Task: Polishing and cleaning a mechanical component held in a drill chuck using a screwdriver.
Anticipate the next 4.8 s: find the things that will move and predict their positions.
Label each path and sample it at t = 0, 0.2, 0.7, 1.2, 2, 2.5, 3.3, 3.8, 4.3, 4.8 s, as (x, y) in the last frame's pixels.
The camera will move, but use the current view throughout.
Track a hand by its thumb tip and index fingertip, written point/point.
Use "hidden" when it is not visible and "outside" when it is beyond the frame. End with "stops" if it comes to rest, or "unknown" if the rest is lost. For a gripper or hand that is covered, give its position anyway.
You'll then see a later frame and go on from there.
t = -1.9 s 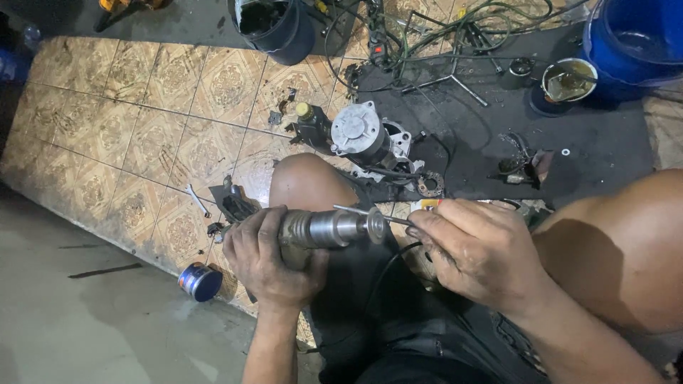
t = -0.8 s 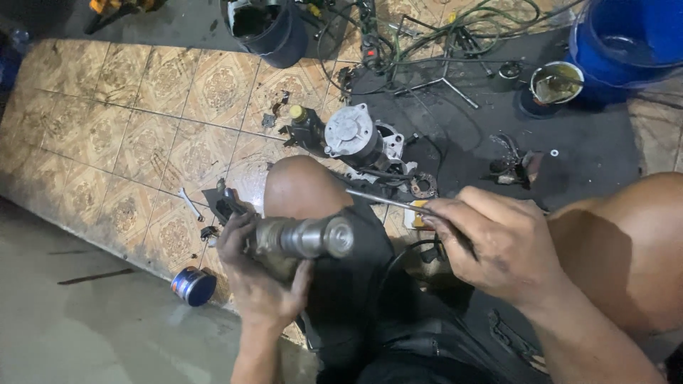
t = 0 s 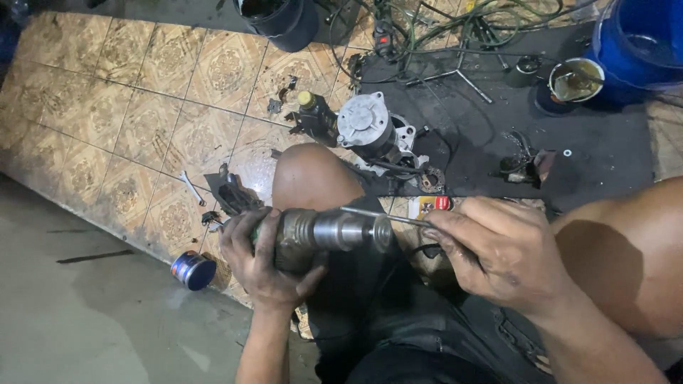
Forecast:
left hand: (325, 258)/(277, 212) (326, 254)/(279, 213) (323, 254)/(276, 212) (319, 247)/(270, 211) (323, 245)/(266, 215) (324, 245)/(272, 213) (331, 245)/(274, 214) (324, 244)/(269, 210) stops

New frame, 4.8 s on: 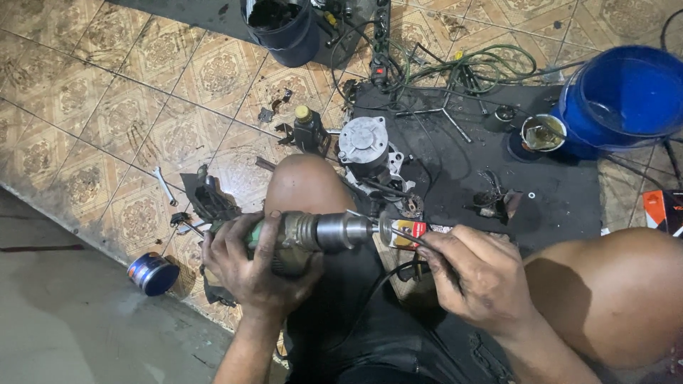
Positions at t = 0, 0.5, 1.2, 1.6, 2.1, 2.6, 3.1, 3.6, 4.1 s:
green electric drill with metal disc part in chuck: (296, 236) (297, 237) (293, 233) (290, 233) (288, 231) (262, 235) (278, 238) (287, 235) (282, 234)
thin metal screwdriver: (411, 238) (408, 235) (413, 238) (411, 238) (415, 240) (425, 247) (408, 218) (398, 228) (411, 224)
left hand: (321, 250)/(271, 212) (322, 251)/(277, 214) (317, 249)/(274, 211) (315, 248)/(271, 210) (316, 246)/(268, 210) (290, 251)/(238, 218) (306, 260)/(258, 218) (312, 258)/(267, 214) (311, 248)/(260, 216)
right hand: (430, 253)/(429, 237) (430, 251)/(424, 233) (433, 251)/(432, 237) (435, 252)/(434, 239) (441, 257)/(437, 240) (450, 262)/(445, 247) (430, 236)/(422, 221) (425, 246)/(416, 227) (436, 247)/(434, 226)

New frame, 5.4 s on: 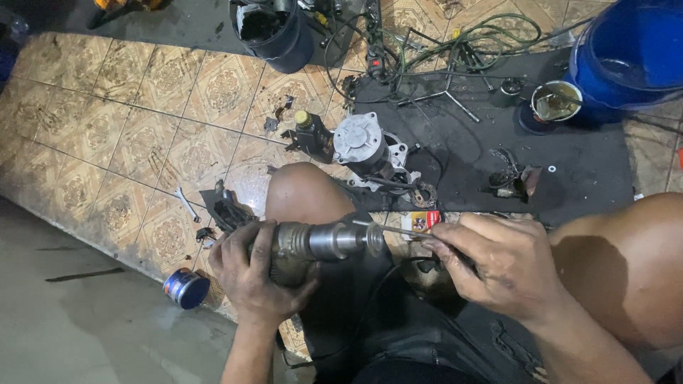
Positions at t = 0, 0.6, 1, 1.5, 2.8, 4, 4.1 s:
thin metal screwdriver: (413, 234) (412, 238) (410, 237) (407, 237) (406, 234) (431, 212) (428, 212)
left hand: (317, 265)/(271, 221) (316, 260)/(271, 220) (316, 259)/(271, 219) (319, 257)/(272, 219) (313, 259)/(266, 225) (323, 282)/(278, 221) (322, 290)/(277, 224)
right hand: (434, 243)/(436, 230) (429, 246)/(433, 233) (432, 243)/(432, 234) (435, 240)/(432, 238) (424, 249)/(423, 230) (460, 223)/(443, 207) (454, 225)/(441, 211)

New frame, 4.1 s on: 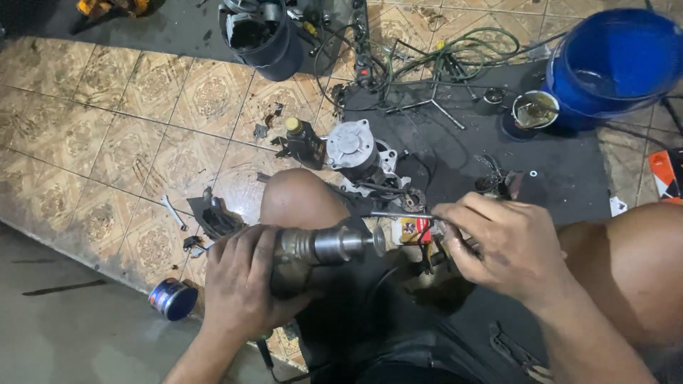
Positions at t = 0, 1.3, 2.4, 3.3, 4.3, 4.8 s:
thin metal screwdriver: (422, 215) (391, 232) (391, 230) (385, 245) (387, 234) (388, 231)
left hand: (318, 294)/(274, 229) (298, 281)/(278, 234) stops
right hand: (447, 227)/(434, 214) (417, 236)/(398, 224) (413, 228)/(399, 223) (413, 242)/(392, 234) (414, 240)/(401, 229) (406, 233)/(399, 227)

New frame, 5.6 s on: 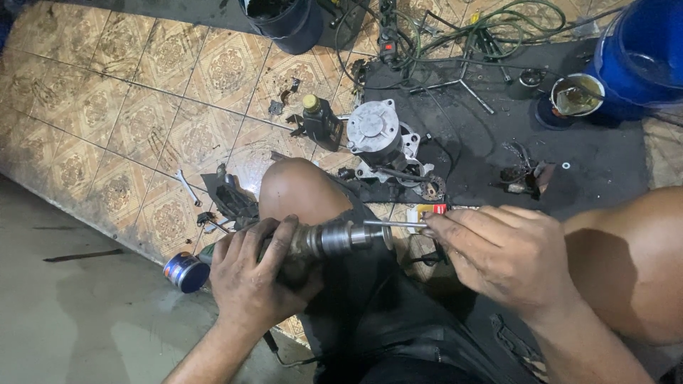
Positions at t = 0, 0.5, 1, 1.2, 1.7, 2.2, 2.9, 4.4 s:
right hand: (438, 226)/(431, 224) (446, 233)/(432, 225) (449, 244)/(430, 223) (441, 242)/(431, 225) (446, 239)/(430, 226) (437, 243)/(430, 232) (434, 226)/(440, 236) (438, 226)/(437, 230)

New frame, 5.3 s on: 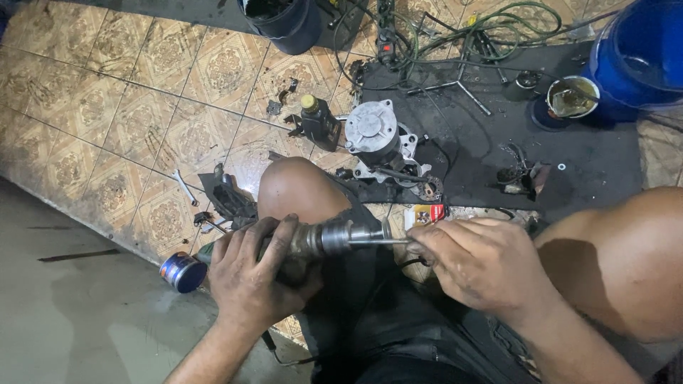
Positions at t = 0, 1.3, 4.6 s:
green electric drill with metal disc part in chuck: (301, 244) (295, 243) (285, 265)
thin metal screwdriver: (403, 241) (412, 231) (429, 233)
left hand: (316, 264)/(294, 216) (311, 263)/(289, 215) (300, 282)/(266, 235)

